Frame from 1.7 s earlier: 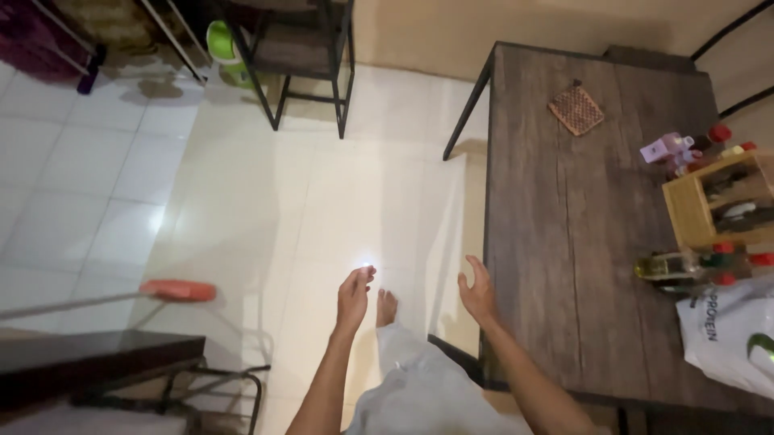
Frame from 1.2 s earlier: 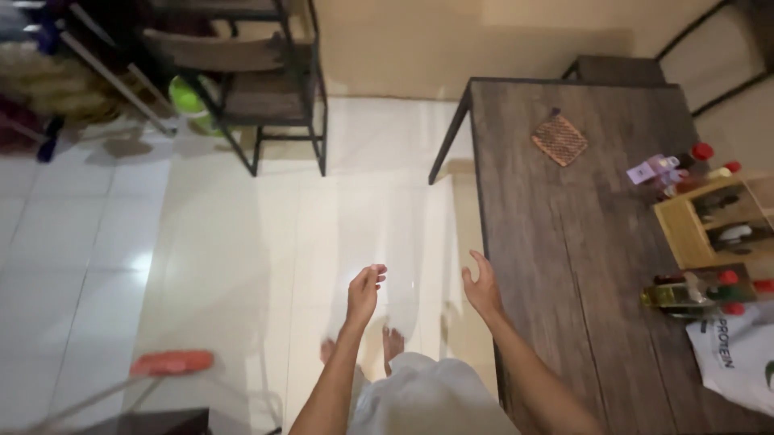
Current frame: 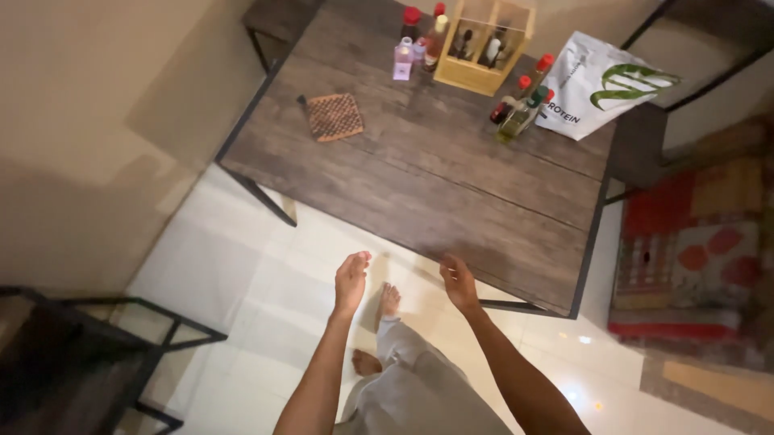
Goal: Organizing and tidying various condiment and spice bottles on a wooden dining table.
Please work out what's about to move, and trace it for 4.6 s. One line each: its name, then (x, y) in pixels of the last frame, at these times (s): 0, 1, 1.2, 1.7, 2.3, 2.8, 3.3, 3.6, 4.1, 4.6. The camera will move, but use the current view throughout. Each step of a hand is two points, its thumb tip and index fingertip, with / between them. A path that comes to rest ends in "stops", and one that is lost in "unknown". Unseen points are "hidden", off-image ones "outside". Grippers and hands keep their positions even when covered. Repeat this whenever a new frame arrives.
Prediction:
dark wooden dining table: (429, 139) (429, 139) (455, 115) (461, 118) (457, 122) (458, 118) (458, 116) (458, 114) stops
left hand: (361, 255)/(369, 255) (377, 200)/(343, 215) (380, 199)/(348, 217) (392, 199)/(358, 213) (353, 178)/(358, 202) (356, 171)/(351, 201) (355, 170)/(358, 195) stops
right hand: (441, 267)/(445, 254) (480, 238)/(459, 259) (480, 235)/(462, 257) (499, 233)/(496, 248) (531, 242)/(511, 248) (532, 235)/(513, 241) (532, 234)/(512, 244) (533, 232)/(512, 244) stops

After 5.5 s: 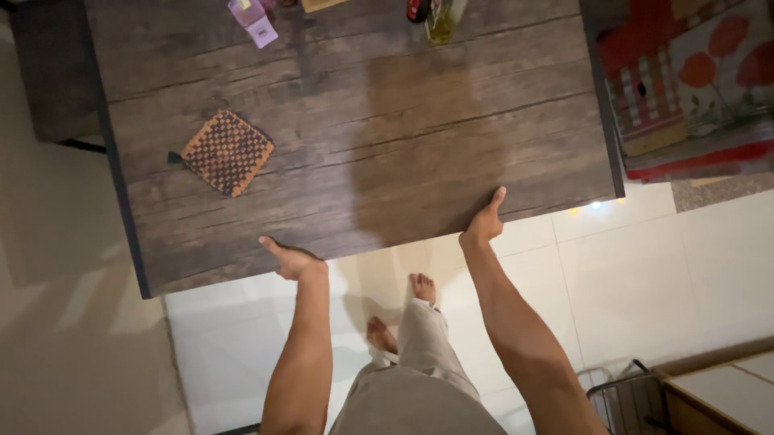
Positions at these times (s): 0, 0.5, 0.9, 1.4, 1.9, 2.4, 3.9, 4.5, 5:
dark wooden dining table: (346, 79) (339, 77) (345, 74) (345, 71) (349, 71) (348, 73) (335, 76) (330, 74) (329, 71)
left hand: (259, 237)/(280, 256) (255, 238)/(275, 253) (255, 238)/(275, 257) (256, 239)/(277, 240) (259, 238)/(279, 238) (259, 237)/(279, 236) (249, 231)/(267, 246) stops
right hand: (503, 188)/(485, 206) (502, 184)/(483, 203) (501, 184)/(482, 204) (503, 181)/(487, 203) (500, 182)/(496, 198) (498, 184)/(496, 203) (496, 183)/(477, 201) (494, 179)/(476, 197) (494, 174)/(475, 198)

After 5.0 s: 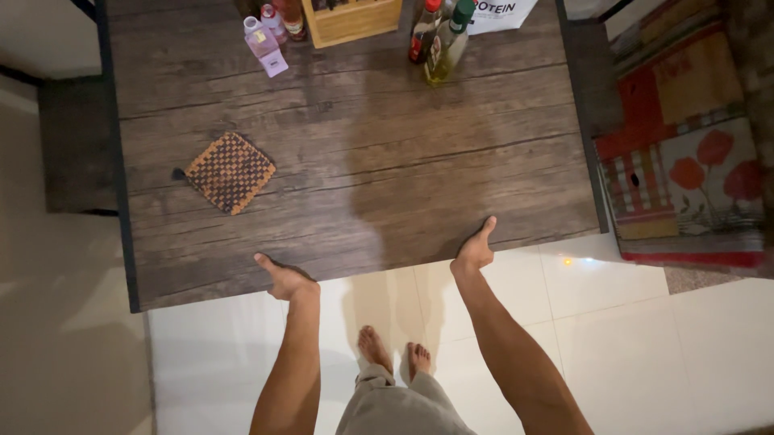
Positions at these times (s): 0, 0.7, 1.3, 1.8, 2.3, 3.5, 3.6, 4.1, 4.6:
dark wooden dining table: (345, 116) (344, 116) (344, 114) (343, 113) (342, 112) (308, 157) (308, 157) (291, 154) (315, 152)
left hand: (255, 254)/(273, 280) (253, 252)/(272, 270) (253, 250)/(274, 275) (252, 250)/(272, 266) (249, 247)/(273, 266) (110, 316)/(83, 333) (117, 315)/(114, 317) (107, 319)/(110, 306) (121, 324)/(123, 309)
right hand: (494, 216)/(475, 238) (494, 215)/(476, 237) (494, 214)/(478, 235) (494, 213)/(478, 231) (491, 211)/(473, 231) (263, 312)/(283, 309) (216, 326)/(238, 321) (167, 295)/(169, 311) (168, 298)/(175, 307)

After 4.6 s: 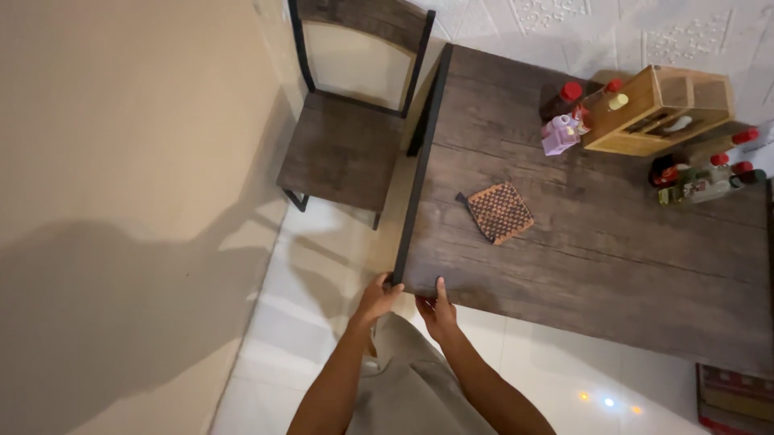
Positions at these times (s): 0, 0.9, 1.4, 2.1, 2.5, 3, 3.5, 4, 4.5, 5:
dark wooden dining table: (599, 215) (562, 192) (562, 192) (562, 192) (562, 192) (562, 192) (594, 183) (594, 184) (610, 202) (632, 196)
left hand: (403, 286)/(394, 273) (481, 313)/(486, 292) (573, 343)/(580, 319) (699, 359)/(724, 331) (771, 365)/outside outside outside outside outside outside
right hand: (443, 280)/(428, 287) (526, 325)/(517, 320) (631, 407)/(621, 395) (755, 405)/(744, 392) outside outside outside outside outside outside

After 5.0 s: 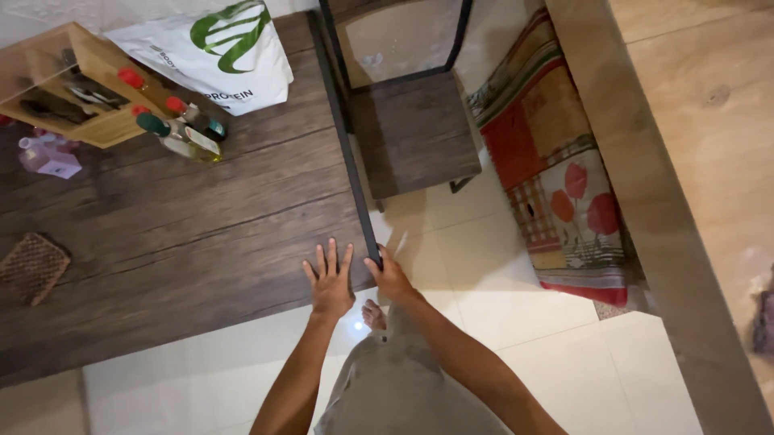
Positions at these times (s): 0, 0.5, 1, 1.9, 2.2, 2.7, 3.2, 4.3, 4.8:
dark wooden dining table: (135, 199) (163, 210) stops
dark wooden chair with black frame: (409, 103) (409, 103) (409, 103) (409, 103) (409, 103) (420, 102) (424, 103) (437, 105) (438, 109)
left hand: (348, 287)/(348, 245) (378, 288)/(344, 242) (382, 254)/(341, 227) (385, 153)/(355, 122) (388, 115)/(354, 87) (388, 104)/(352, 82) (384, 107)/(351, 82) (381, 114)/(346, 91) (376, 115)/(346, 89)
right hand: (366, 259)/(375, 243) (368, 267)/(380, 245) (401, 220)/(398, 214) (444, 39)/(444, 13) outside outside outside outside outside

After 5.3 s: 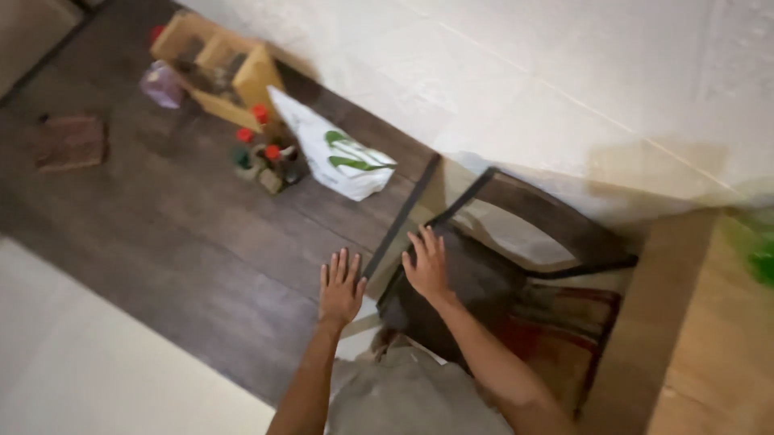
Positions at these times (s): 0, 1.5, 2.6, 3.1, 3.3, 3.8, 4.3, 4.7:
wooden cutlery box with clear lid: (220, 73) (220, 73) (220, 73) (220, 73) (220, 73) (220, 73) (225, 57) (233, 46)
left hand: (364, 279)/(356, 253) outside outside (46, 143)/(63, 141) (90, 131)/(109, 130) (163, 87)/(183, 92) (195, 87)/(195, 79) (207, 81)/(204, 68)
right hand: (405, 251)/(411, 231) (124, 356)/(123, 337) (121, 203)/(137, 181) (149, 158)/(186, 152) (162, 140)/(199, 136) (220, 102)/(255, 112) (232, 97)/(258, 96) (247, 90)/(263, 88)

